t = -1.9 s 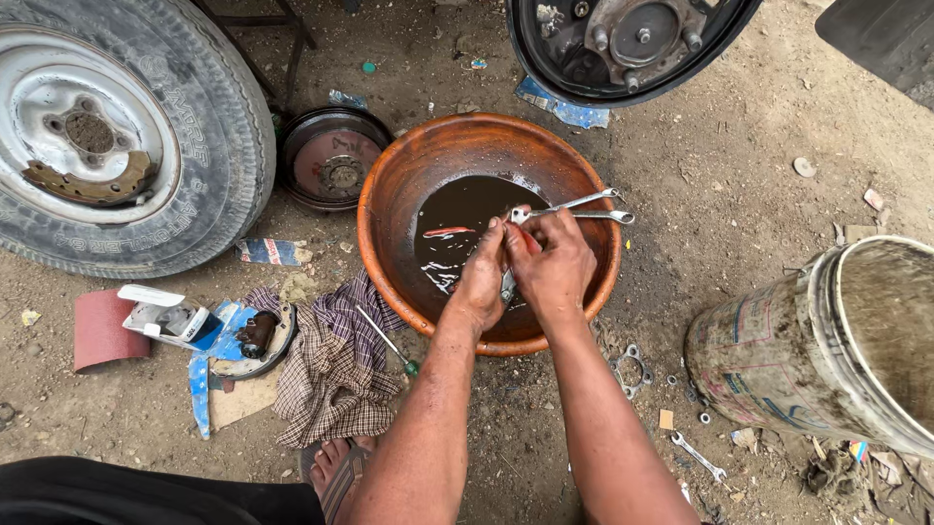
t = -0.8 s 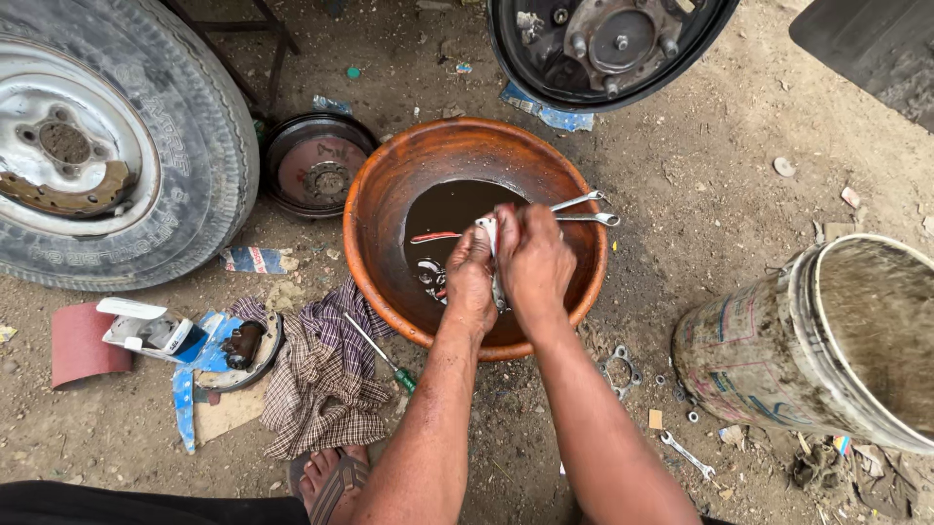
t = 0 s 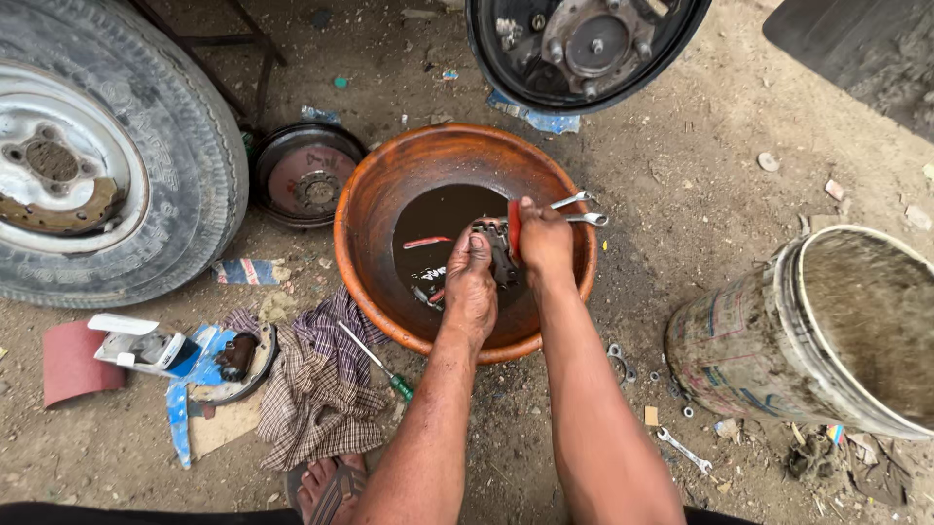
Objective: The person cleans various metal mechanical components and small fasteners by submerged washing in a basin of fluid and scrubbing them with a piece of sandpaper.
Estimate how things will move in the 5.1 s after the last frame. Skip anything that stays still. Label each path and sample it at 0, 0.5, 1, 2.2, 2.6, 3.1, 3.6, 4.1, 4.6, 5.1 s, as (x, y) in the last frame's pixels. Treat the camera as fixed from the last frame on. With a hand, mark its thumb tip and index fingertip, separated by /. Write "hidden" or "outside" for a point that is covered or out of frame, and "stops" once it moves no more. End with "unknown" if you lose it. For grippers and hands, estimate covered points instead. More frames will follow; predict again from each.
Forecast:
silver metal brake adjuster lever: (499, 251) (483, 232) (488, 244) (449, 239) (458, 225) (466, 228) (469, 229) (472, 246) (478, 249) (447, 239)
small red sandpaper piece: (514, 229) (493, 245) (509, 219) (479, 234) (488, 240) (505, 257) (511, 247) (529, 230) (534, 218) (522, 242)
left hand: (478, 238)/(493, 223) (477, 236)/(484, 221) (477, 243)/(483, 225) (451, 237)/(449, 227) (467, 228)/(460, 215) (471, 229)/(457, 206) (471, 229)/(457, 204) (472, 235)/(454, 230) (471, 237)/(453, 233) (434, 228)/(417, 229)
right hand: (531, 196)/(518, 213) (522, 212)/(519, 231) (522, 197)/(524, 221) (479, 229)/(494, 234) (483, 237)/(499, 246) (494, 241)/(512, 246) (510, 227)/(521, 237) (520, 218)/(536, 224) (542, 199)/(548, 207) (509, 235)/(528, 240)

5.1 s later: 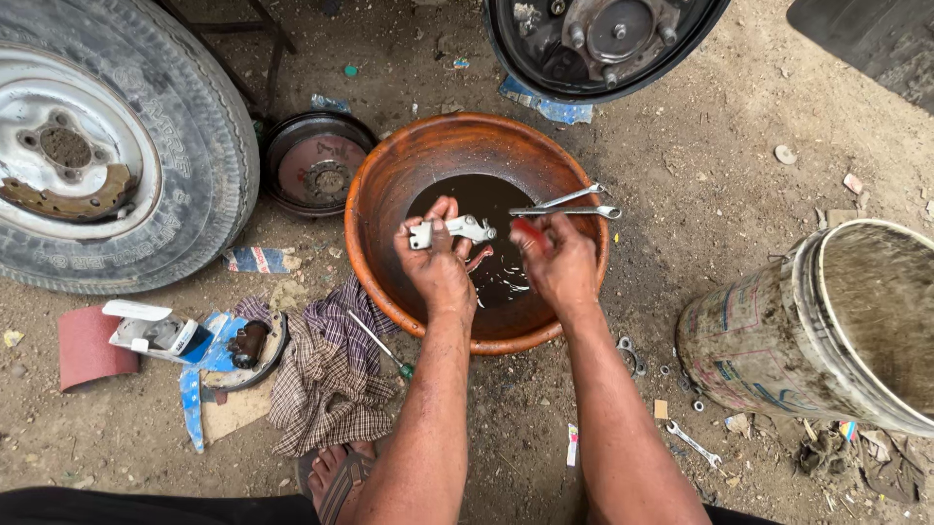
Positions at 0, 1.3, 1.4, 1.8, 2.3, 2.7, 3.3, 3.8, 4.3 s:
silver metal brake adjuster lever: (452, 230) (454, 217) (444, 218) (431, 219) (415, 244) (450, 238) (426, 234) (406, 246) (393, 253)
small red sandpaper piece: (528, 233) (496, 232) (498, 256) (500, 264) (472, 277) (482, 292) (523, 296) stops
left hand: (439, 220)/(423, 221) (450, 199)/(439, 184) (437, 198)/(426, 186) (421, 202)/(409, 191) (389, 222)/(397, 205) (425, 221)/(448, 210) (425, 239)/(432, 240) (404, 245)/(410, 242) (384, 249)/(401, 251)
right hand: (515, 226)/(533, 232) (494, 234)/(504, 230) (486, 257)/(498, 247) (498, 259)/(510, 255) (467, 259)/(463, 261) (465, 271)/(471, 276) (495, 281)/(519, 257) (465, 307)/(443, 268) (469, 312)/(461, 295)

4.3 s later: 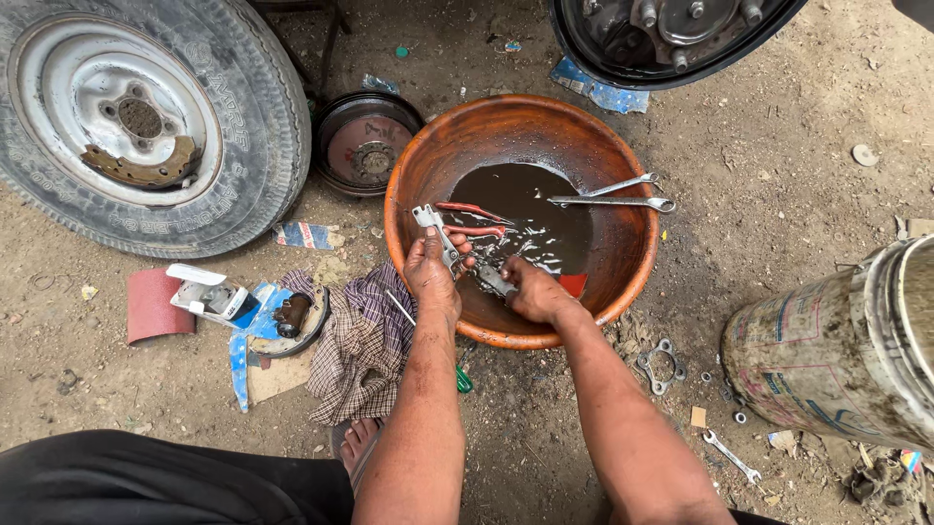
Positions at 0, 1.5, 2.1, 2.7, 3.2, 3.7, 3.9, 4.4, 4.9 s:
silver metal brake adjuster lever: (438, 233) (517, 212) (531, 225) (528, 219) (509, 215) (512, 199) (515, 199) (499, 187) (482, 207)
flat grey metal strip: (495, 280) (567, 246) (575, 236) (561, 241) (546, 259) (560, 250) (572, 239) (597, 236) (531, 286)
left hand: (430, 229)/(446, 232) (494, 188)/(516, 174) (520, 203)/(537, 189) (519, 204)/(529, 185) (496, 203)/(513, 189) (497, 187)/(513, 167) (502, 190)/(515, 169) (477, 175)/(493, 150) (446, 192)/(472, 163)
right hand: (509, 299)/(502, 281) (542, 241)/(545, 223) (544, 226)/(544, 217) (540, 229)/(539, 213) (528, 242)/(527, 227) (534, 230)/(536, 219) (539, 224)/(540, 214) (565, 222)/(567, 208) (539, 290)/(532, 278)

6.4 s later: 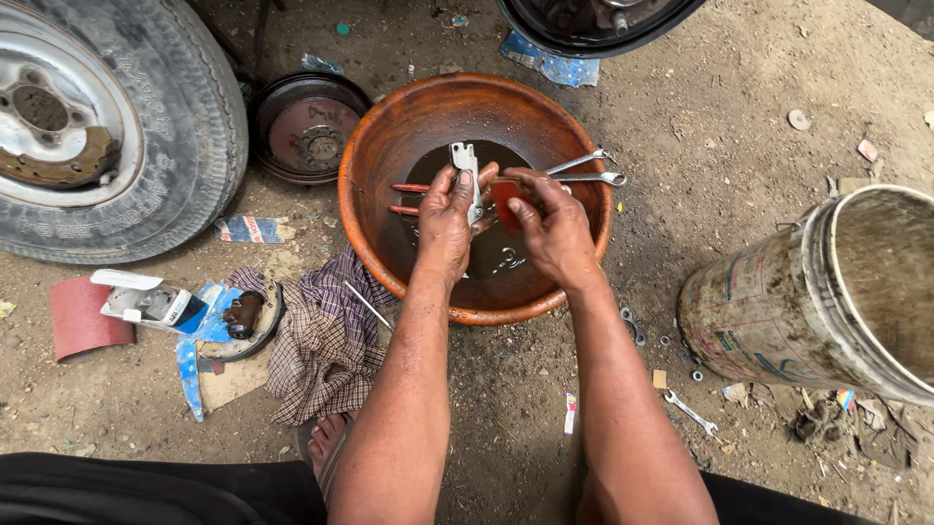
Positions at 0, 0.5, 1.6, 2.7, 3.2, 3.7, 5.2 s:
silver metal brake adjuster lever: (468, 181) (487, 173) (487, 178) (473, 187) (453, 200) (436, 215) (483, 251)
small red sandpaper piece: (508, 201) (501, 193) (508, 202) (531, 216) (513, 211) hidden (491, 227)
left hand: (466, 173)/(476, 165) (479, 162)/(494, 144) (477, 168)/(493, 153) (487, 174)/(480, 162) (443, 183)/(447, 158) (407, 187)/(433, 173) (465, 207)/(484, 204)
right hand: (518, 201)/(519, 172) (511, 198)/(503, 189) (527, 209)/(514, 196) (515, 193)/(526, 209) (501, 219)/(524, 215) (482, 261)/(480, 254) (482, 213)/(489, 197)

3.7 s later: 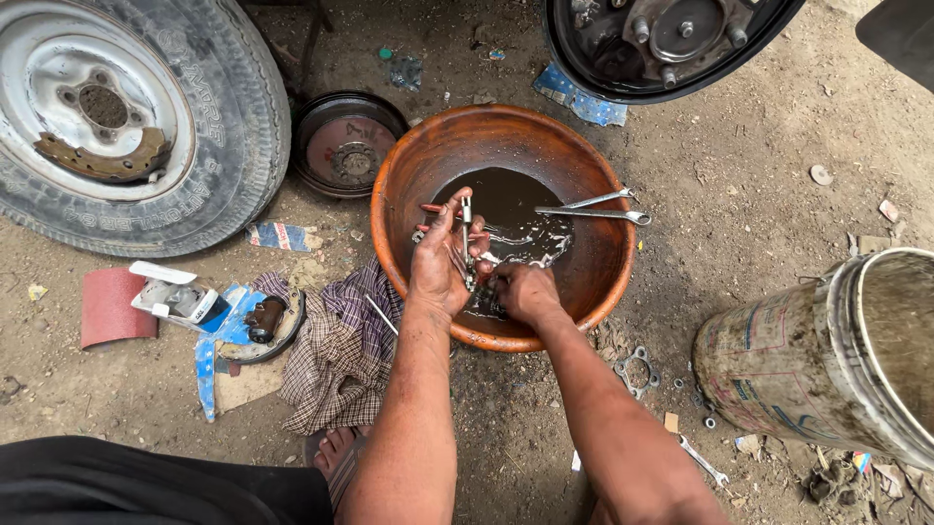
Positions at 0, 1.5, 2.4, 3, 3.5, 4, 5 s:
silver metal brake adjuster lever: (466, 238) (505, 275) (493, 244) (495, 250) (463, 238) (443, 246) (423, 234)
small red sandpaper piece: hidden (523, 255) (507, 246) (497, 253) (534, 284) (506, 313) (506, 313)
flat grey metal strip: (419, 238) (419, 238) (419, 238) (419, 238) hidden hidden (465, 288)
left hand: (443, 209)/(466, 197) (492, 232)/(509, 231) (478, 219)/(497, 197) (483, 224)/(507, 212) (452, 199)/(475, 188) (453, 229)/(457, 219) (439, 229)/(428, 205)
right hand: (499, 286)/(498, 278) (511, 239)/(518, 225) (483, 249)/(502, 245) (487, 261)/(511, 250) (524, 296)/(532, 283) (511, 235)/(500, 250) (467, 303)/(466, 286)

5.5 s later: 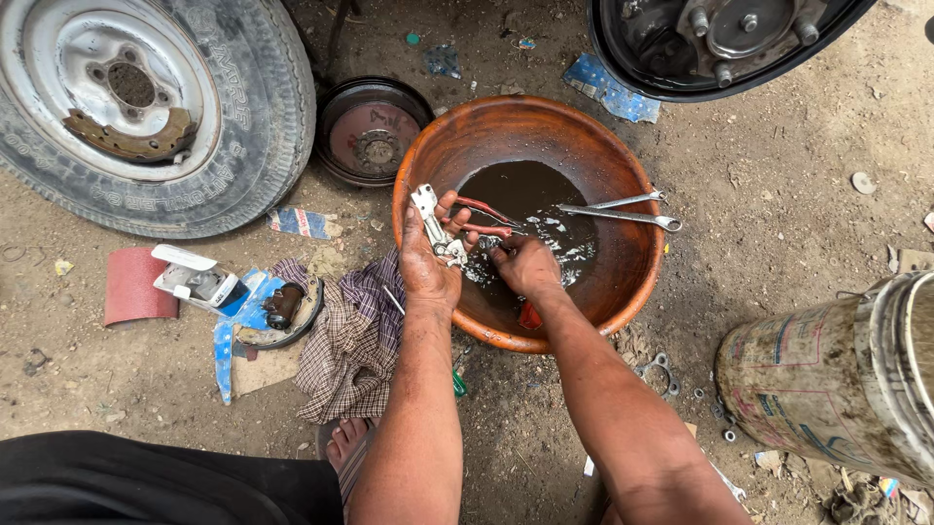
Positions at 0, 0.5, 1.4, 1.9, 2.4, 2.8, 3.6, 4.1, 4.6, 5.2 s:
silver metal brake adjuster lever: (438, 226) (465, 215) (508, 232) (515, 238) (511, 247) (517, 239) (459, 243) (480, 234) (496, 244) (531, 174)
flat grey metal strip: (499, 251) (548, 252) (534, 248) (533, 256) (525, 276) (535, 273) (579, 309) stops
left hand: (407, 210)/(428, 195) (447, 198)/(468, 182) (509, 212)/(529, 185) (518, 210)/(542, 192) (538, 222)/(545, 202) (536, 215)/(544, 197) (450, 226)/(439, 212) (484, 238)/(487, 220) (504, 245)/(510, 222) (541, 178)/(543, 143)
right hand: (497, 255)/(508, 247) (549, 254)/(555, 247) (527, 242)/(534, 233) (523, 246)/(532, 237) (521, 276)/(523, 265) (509, 264)/(512, 251) (553, 268)/(559, 265) (529, 206)/(506, 222) (551, 233)/(534, 247) (588, 217)/(582, 221)

